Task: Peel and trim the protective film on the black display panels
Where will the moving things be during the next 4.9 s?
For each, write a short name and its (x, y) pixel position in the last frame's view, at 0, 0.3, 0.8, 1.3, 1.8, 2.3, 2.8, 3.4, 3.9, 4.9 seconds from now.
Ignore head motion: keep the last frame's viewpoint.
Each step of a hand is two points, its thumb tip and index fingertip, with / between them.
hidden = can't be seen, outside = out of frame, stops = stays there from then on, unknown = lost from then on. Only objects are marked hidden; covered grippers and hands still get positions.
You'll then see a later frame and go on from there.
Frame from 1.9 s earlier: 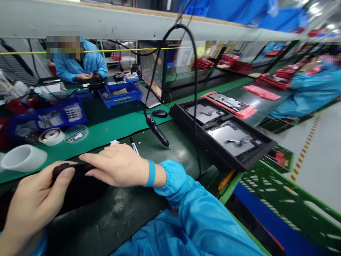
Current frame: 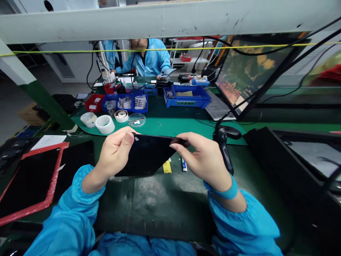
black display panel: (145, 154) (150, 157) (154, 159) (154, 161) (154, 166) (154, 165) (154, 162) (154, 161) (156, 196) (158, 205)
clear protective film: hidden hidden (154, 157) (155, 156) (156, 154) (157, 155) (156, 151) (158, 152) (164, 184) (164, 195)
left hand: (132, 133)/(141, 140) (145, 151)/(150, 134) (146, 147)/(141, 148) (146, 145)/(146, 142) (146, 146)/(145, 138) (147, 146)/(145, 137) (143, 144)/(128, 120) (141, 147)/(138, 152) (146, 164)/(139, 168) (150, 174)/(143, 177)
right hand: (173, 143)/(174, 143) (173, 142)/(175, 143) (189, 133)/(186, 131) (190, 134)/(194, 142) (189, 151)/(196, 159) (187, 147)/(195, 156) (186, 142)/(194, 151) (206, 131)/(207, 142) (216, 168)/(186, 149) (184, 180)/(162, 146)

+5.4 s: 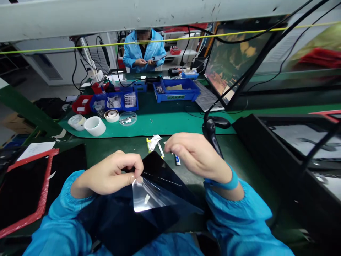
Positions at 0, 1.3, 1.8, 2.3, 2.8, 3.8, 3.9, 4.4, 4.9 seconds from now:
black display panel: (140, 205) (137, 193) (131, 186) (130, 179) (131, 177) (135, 180) (136, 179) (136, 185) (136, 181)
clear protective film: (151, 196) (145, 182) (145, 174) (140, 165) (141, 164) (149, 167) (149, 167) (152, 172) (149, 165)
left hand: (138, 176)/(133, 181) (135, 166)/(124, 170) (134, 159)/(124, 164) (126, 152)/(118, 160) (124, 150)/(119, 159) (135, 155)/(130, 162) (136, 155)/(130, 161) (142, 158)/(137, 165) (142, 154)/(132, 158)
right hand: (171, 148)/(164, 154) (186, 177)/(155, 153) (175, 162)/(152, 144) (197, 141)/(191, 145) (206, 134)/(209, 145) (158, 141)/(151, 145) (158, 140)/(153, 147) (157, 124)/(160, 142) (163, 122)/(158, 140)

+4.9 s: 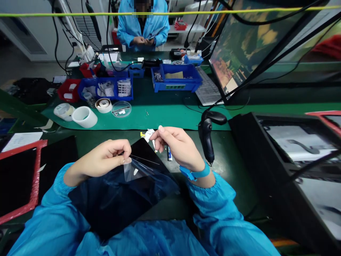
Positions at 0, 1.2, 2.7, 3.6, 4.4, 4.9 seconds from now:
black display panel: (124, 186) (125, 187) (132, 156) (133, 155) (131, 152) (130, 157)
clear protective film: (139, 169) (137, 168) (132, 156) (134, 152) (131, 145) (133, 144)
left hand: (131, 158)/(121, 162) (134, 158)/(121, 159) (128, 147)/(125, 139) (127, 145)/(124, 145) (120, 132)/(119, 130) (122, 134)/(123, 130)
right hand: (155, 126)/(149, 142) (155, 137)/(150, 143) (144, 149)/(140, 147) (159, 130)/(160, 123) (159, 151)/(168, 153) (161, 146)/(171, 148)

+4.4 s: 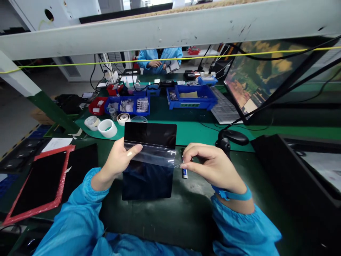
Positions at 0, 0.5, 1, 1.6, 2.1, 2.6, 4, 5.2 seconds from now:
black display panel: (150, 162) (150, 167) (151, 169) (149, 173) (146, 181) (147, 181) (146, 181) (148, 174)
clear protective film: (152, 156) (154, 155) (155, 154) (152, 168) hidden hidden hidden hidden
left hand: (143, 144)/(140, 141) (145, 146)/(144, 142) (146, 147)/(145, 143) (153, 162)/(150, 157) (157, 171)/(162, 162) (156, 171)/(161, 162) (157, 169)/(160, 158) (157, 165)/(158, 157)
right hand: (178, 164)/(187, 167) (180, 159)/(189, 162) (184, 155)/(191, 159) (175, 152)/(173, 138) (164, 158)/(157, 155) (163, 157)/(160, 162) (159, 157)/(159, 154) (194, 138)/(196, 141)

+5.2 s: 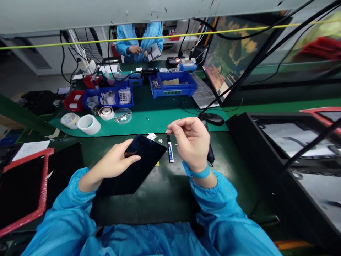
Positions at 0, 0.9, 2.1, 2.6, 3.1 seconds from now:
black display panel: (134, 166) (133, 166) (130, 148) (124, 131) (123, 132)
left hand: (142, 156)/(143, 147) (131, 146)/(126, 148) (111, 127)/(115, 117) unknown
right hand: (173, 123)/(175, 126) (170, 124)/(175, 144) (141, 143)/(144, 122) (141, 137)/(151, 144) (147, 135)/(150, 141)

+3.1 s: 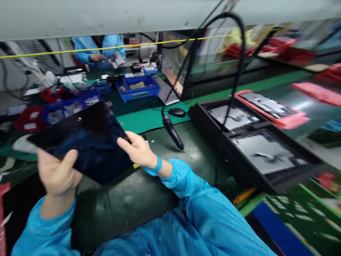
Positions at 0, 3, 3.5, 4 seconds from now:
black display panel: (88, 144) (120, 176) (116, 182) (108, 180)
right hand: (115, 140)/(121, 145) (104, 183)/(103, 192) unknown

